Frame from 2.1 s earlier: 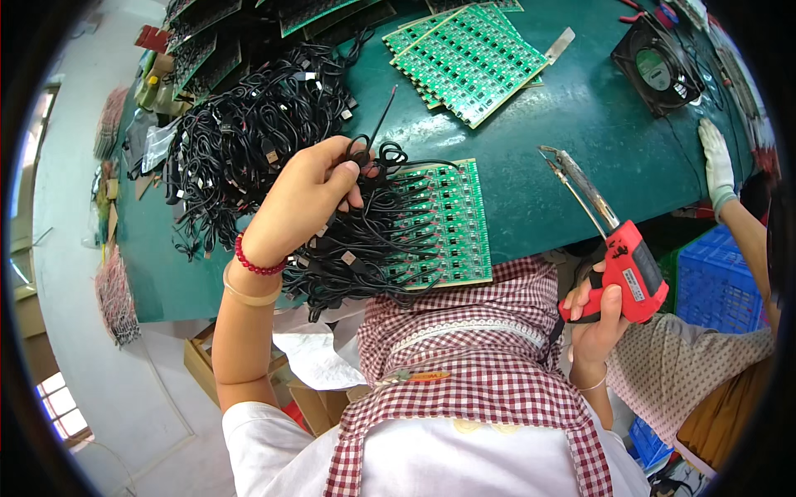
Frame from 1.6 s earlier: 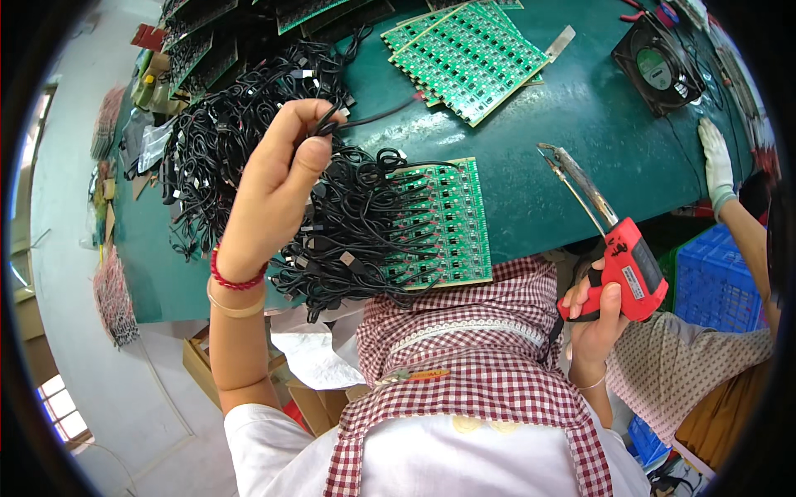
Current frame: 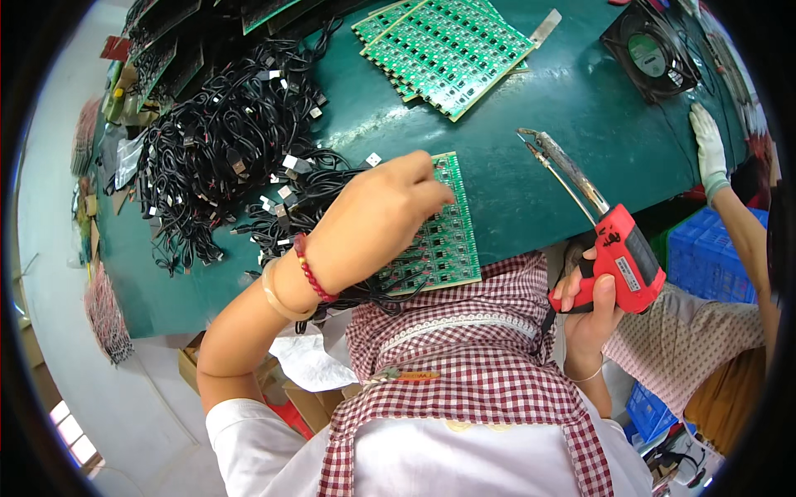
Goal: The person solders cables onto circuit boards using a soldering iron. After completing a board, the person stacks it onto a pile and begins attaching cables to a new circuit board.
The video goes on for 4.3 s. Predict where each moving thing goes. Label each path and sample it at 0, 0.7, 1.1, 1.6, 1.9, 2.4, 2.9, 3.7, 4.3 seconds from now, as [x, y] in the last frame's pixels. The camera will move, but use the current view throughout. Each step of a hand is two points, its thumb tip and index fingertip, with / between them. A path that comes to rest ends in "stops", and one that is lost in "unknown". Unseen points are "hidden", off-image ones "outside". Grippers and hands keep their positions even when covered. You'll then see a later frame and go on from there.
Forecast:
red soldering gun: [614, 240] [610, 243] [608, 241] [606, 240] [605, 240] [589, 242] [561, 248] [589, 240] [596, 239]
black USB cable: [392, 179] [428, 191] [428, 188] [426, 180] [427, 180] [425, 174] [436, 173] [425, 168] [427, 166]
left hand: [423, 218]/[447, 191] [435, 200]/[443, 185] [434, 197]/[438, 184] [432, 195]/[435, 181] [434, 189]/[434, 183] [428, 180]/[426, 170] [427, 179]/[429, 171] [423, 171]/[441, 162] [421, 173]/[437, 163]
right hand: [611, 274]/[590, 251] [606, 278]/[585, 254] [604, 277]/[584, 253] [601, 275]/[581, 252] [603, 275]/[582, 253] [584, 280]/[567, 257] [560, 289]/[545, 268] [587, 279]/[570, 258] [590, 278]/[572, 259]

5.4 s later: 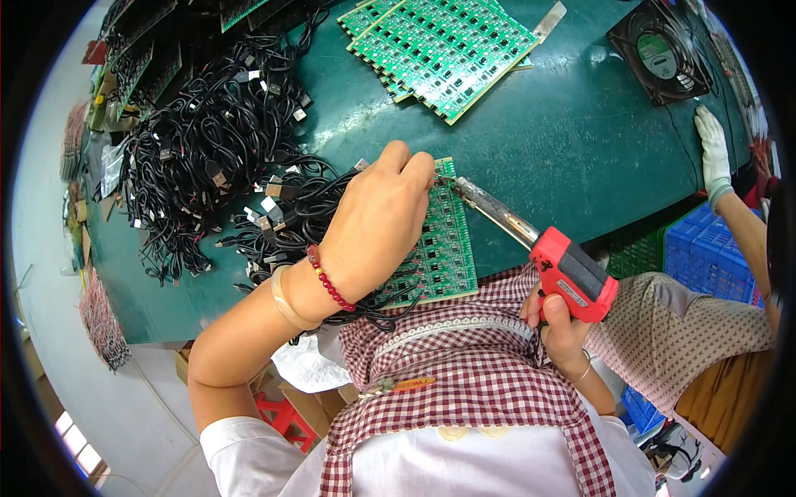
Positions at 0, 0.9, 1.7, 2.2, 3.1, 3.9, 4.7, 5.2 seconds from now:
red soldering gun: [553, 253] [550, 254] [570, 262] [557, 264] [562, 267] [595, 258] [603, 249] [607, 253]
black USB cable: hidden hidden hidden hidden hidden [278, 48] [236, 231] [383, 198]
left hand: [417, 187]/[419, 183] [417, 189]/[417, 183] [418, 183]/[417, 177] [427, 178]/[419, 175] [430, 176]/[424, 174] [280, 59]/[257, 69] [191, 251]/[200, 238] [384, 227]/[386, 218]
right hand: [550, 298]/[539, 276] [546, 301]/[539, 271] [560, 311]/[550, 270] [551, 309]/[537, 281] [553, 312]/[541, 277] [586, 294]/[569, 263] [596, 285]/[578, 256] [598, 291]/[578, 260]

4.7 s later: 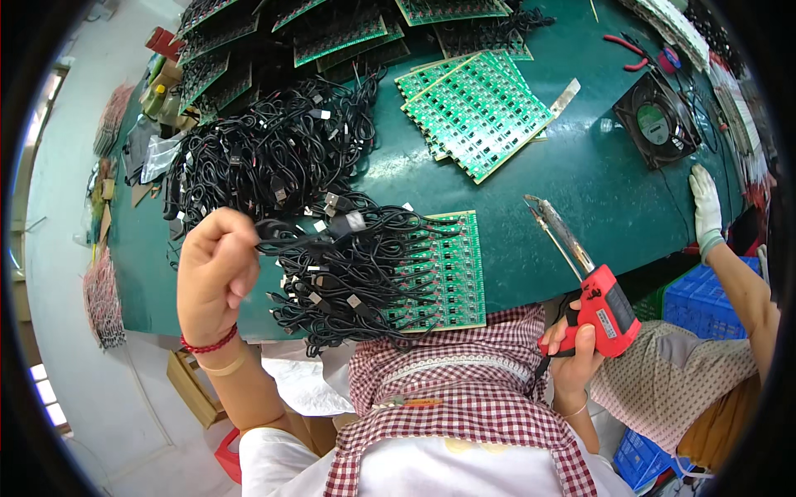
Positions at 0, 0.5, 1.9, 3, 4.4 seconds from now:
red soldering gun: [598, 294] [601, 297] [591, 297] [589, 300] [555, 311]
black USB cable: [296, 236] [419, 235] [387, 210] [387, 211] [374, 207]
left hand: [252, 242]/[262, 234] [416, 259]/[420, 250] [447, 242]/[463, 232] [453, 247]/[449, 239] [455, 237]/[448, 233]
right hand: [591, 325]/[576, 302] [591, 328]/[576, 304] [584, 331]/[567, 309] [584, 334]/[567, 312] [541, 350]/[536, 330]

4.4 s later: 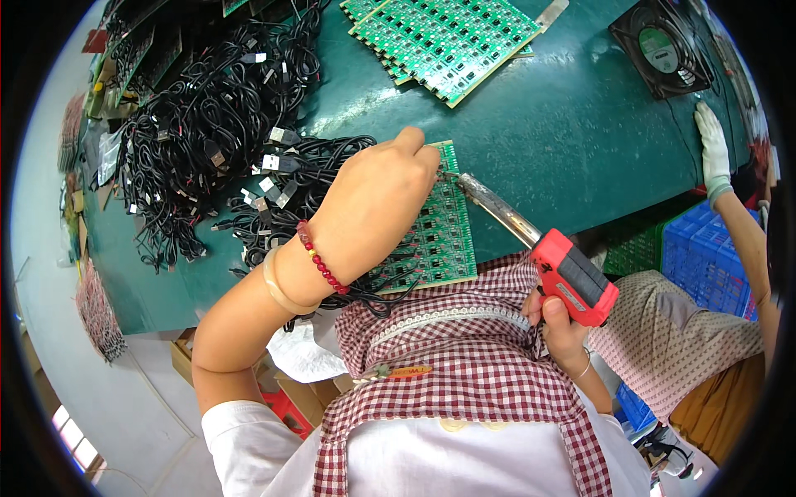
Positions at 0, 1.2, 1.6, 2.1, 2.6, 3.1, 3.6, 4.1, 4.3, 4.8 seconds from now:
red soldering gun: [553, 256] [557, 268] [566, 270] [582, 261] [603, 245] [610, 246] [608, 239] [611, 237] [606, 235] [605, 232]
green circuit board with cables attached: [428, 221] [428, 221] [428, 221] [415, 220] [404, 205] [413, 207] stops
black USB cable: hidden hidden hidden hidden hidden [332, 7] [343, 69] [407, 155] [407, 160] [401, 160]
left hand: [427, 176]/[418, 172] [429, 178]/[425, 172] [431, 180]/[425, 173] [390, 216]/[389, 138] [364, 149]/[342, 110] [329, 10]/[319, 6] [336, 81]/[347, 55] [400, 160]/[423, 142] [402, 167]/[423, 147] [405, 168]/[416, 154]
right hand: [540, 303]/[532, 278] [548, 312]/[536, 297] [551, 316]/[539, 284] [570, 304]/[557, 272] [596, 284]/[579, 254] [600, 285]/[583, 254] [600, 278]/[581, 248] stops

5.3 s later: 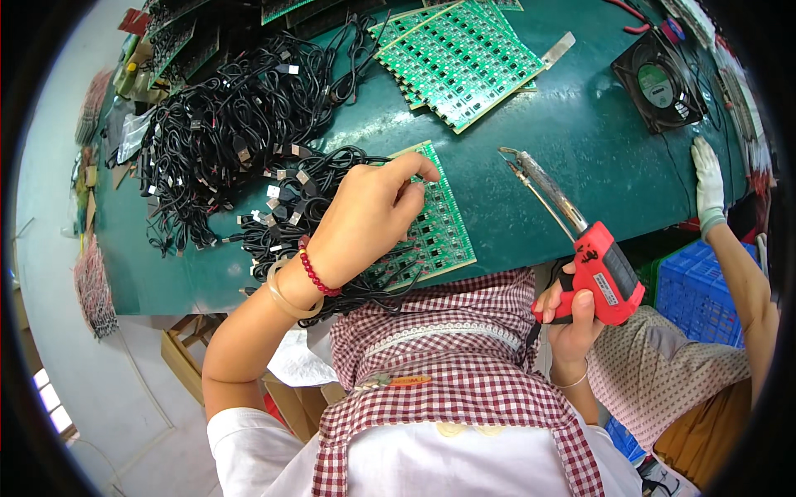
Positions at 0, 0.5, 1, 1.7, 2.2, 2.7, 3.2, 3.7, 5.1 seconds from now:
red soldering gun: [596, 253] [595, 252] [561, 251] [595, 248] [590, 246] [560, 254] [544, 254] [557, 256] [555, 267]
black USB cable: [413, 179] [421, 192] [426, 187] [427, 187] [424, 189] [427, 190] [428, 187] [429, 187] hidden
left hand: [412, 185]/[429, 179] [414, 198]/[420, 185] [415, 193]/[412, 187] [419, 191]/[432, 177] [421, 193]/[426, 181] [417, 196]/[417, 186] stops
right hand: [588, 292]/[569, 264] [587, 290]/[569, 262] [555, 297]/[545, 271] [588, 287]/[572, 267] [585, 285]/[568, 266] [556, 299]/[545, 272] [538, 299]/[533, 276] [550, 302]/[541, 270] [549, 312]/[538, 286]

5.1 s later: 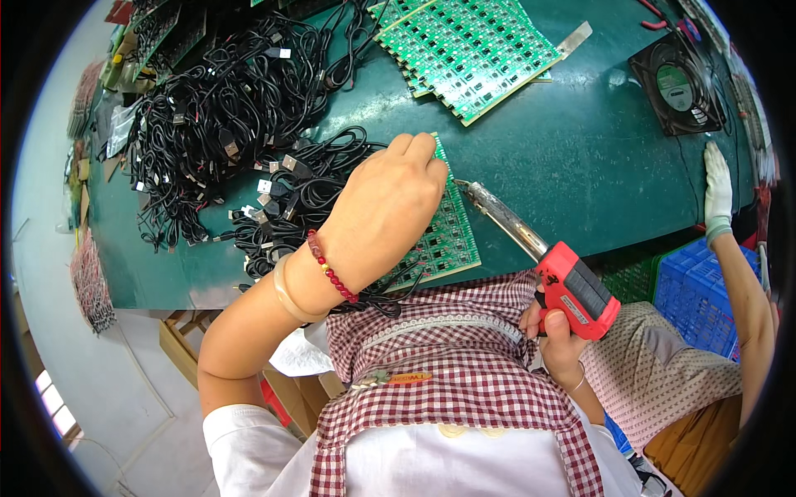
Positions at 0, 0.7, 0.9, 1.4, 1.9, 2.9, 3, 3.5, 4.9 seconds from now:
red soldering gun: [560, 268] [595, 260] [595, 263] [596, 253] [600, 254] [599, 253] [599, 254] [583, 268] [571, 267]
black USB cable: hidden [364, 12] outside [340, 22] [411, 148] [421, 162] [421, 162] [425, 173] [428, 172]
right hand: [552, 315]/[541, 285] [585, 300]/[569, 273] [585, 304]/[570, 277] [588, 291]/[571, 265] [591, 295]/[573, 266] [591, 292]/[573, 266] [591, 292]/[573, 266] [580, 316]/[561, 281] [566, 319]/[544, 282]

